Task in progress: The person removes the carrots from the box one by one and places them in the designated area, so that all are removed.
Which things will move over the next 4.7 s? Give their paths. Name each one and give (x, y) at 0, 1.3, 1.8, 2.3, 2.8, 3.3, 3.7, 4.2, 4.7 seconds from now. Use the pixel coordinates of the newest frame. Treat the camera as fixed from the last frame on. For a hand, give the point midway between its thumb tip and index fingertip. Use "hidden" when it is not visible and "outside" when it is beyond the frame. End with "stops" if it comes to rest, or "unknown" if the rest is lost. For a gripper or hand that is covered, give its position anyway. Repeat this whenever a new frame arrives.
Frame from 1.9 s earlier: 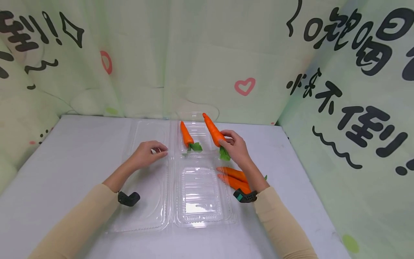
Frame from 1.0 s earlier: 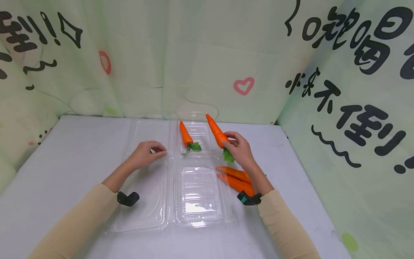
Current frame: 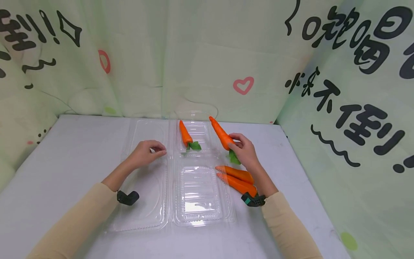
orange carrot with green leaves: (222, 135) (225, 140) (227, 142) (227, 143) (229, 144) (231, 146) (233, 147) (234, 148) (236, 149)
right hand: (232, 139) (237, 143) (239, 145) (240, 146) (241, 147) (243, 148) (245, 149) (246, 150) (248, 151)

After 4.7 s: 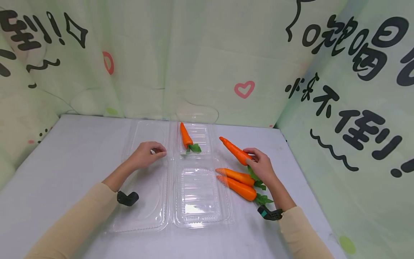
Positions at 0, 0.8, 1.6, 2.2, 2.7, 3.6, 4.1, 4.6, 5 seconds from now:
orange carrot with green leaves: (236, 152) (237, 155) (236, 160) (235, 163) (234, 166) stops
right hand: (248, 154) (250, 156) (249, 159) (248, 163) (247, 164) (247, 166) (248, 162) (248, 158) (245, 156)

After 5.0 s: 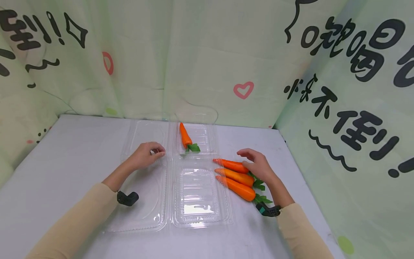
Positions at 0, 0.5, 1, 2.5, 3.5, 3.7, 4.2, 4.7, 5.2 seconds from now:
right hand: (245, 156) (239, 154) (235, 152) (225, 147) (220, 145) (219, 145) (217, 144) (215, 143) (213, 142)

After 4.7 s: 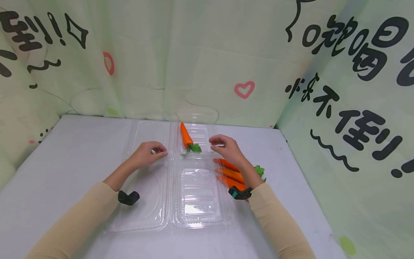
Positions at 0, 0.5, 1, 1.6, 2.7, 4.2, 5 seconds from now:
right hand: (215, 143) (214, 142) (213, 142) (212, 141) (207, 139) (198, 139) (195, 139)

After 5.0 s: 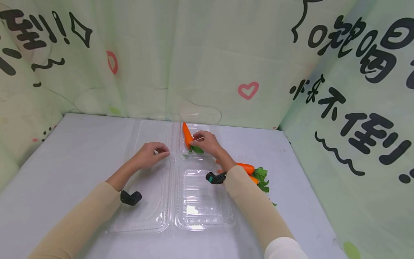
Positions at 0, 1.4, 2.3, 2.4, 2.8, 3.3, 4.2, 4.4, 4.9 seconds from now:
orange carrot with green leaves: (188, 137) (188, 135) (191, 133) (191, 133) (192, 132) (193, 131) (193, 130) stops
right hand: (197, 140) (196, 141) (199, 139) (200, 138) (201, 138) (202, 137) (203, 136) stops

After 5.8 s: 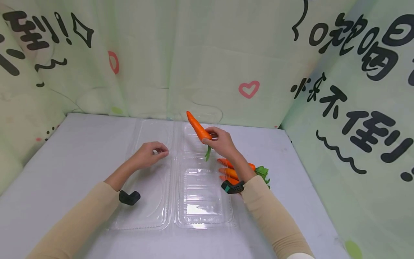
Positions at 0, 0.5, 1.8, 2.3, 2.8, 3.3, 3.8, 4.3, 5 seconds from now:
orange carrot with green leaves: (200, 129) (202, 130) (215, 133) (220, 135) (223, 135) (225, 137) (228, 138) (230, 140) (234, 141)

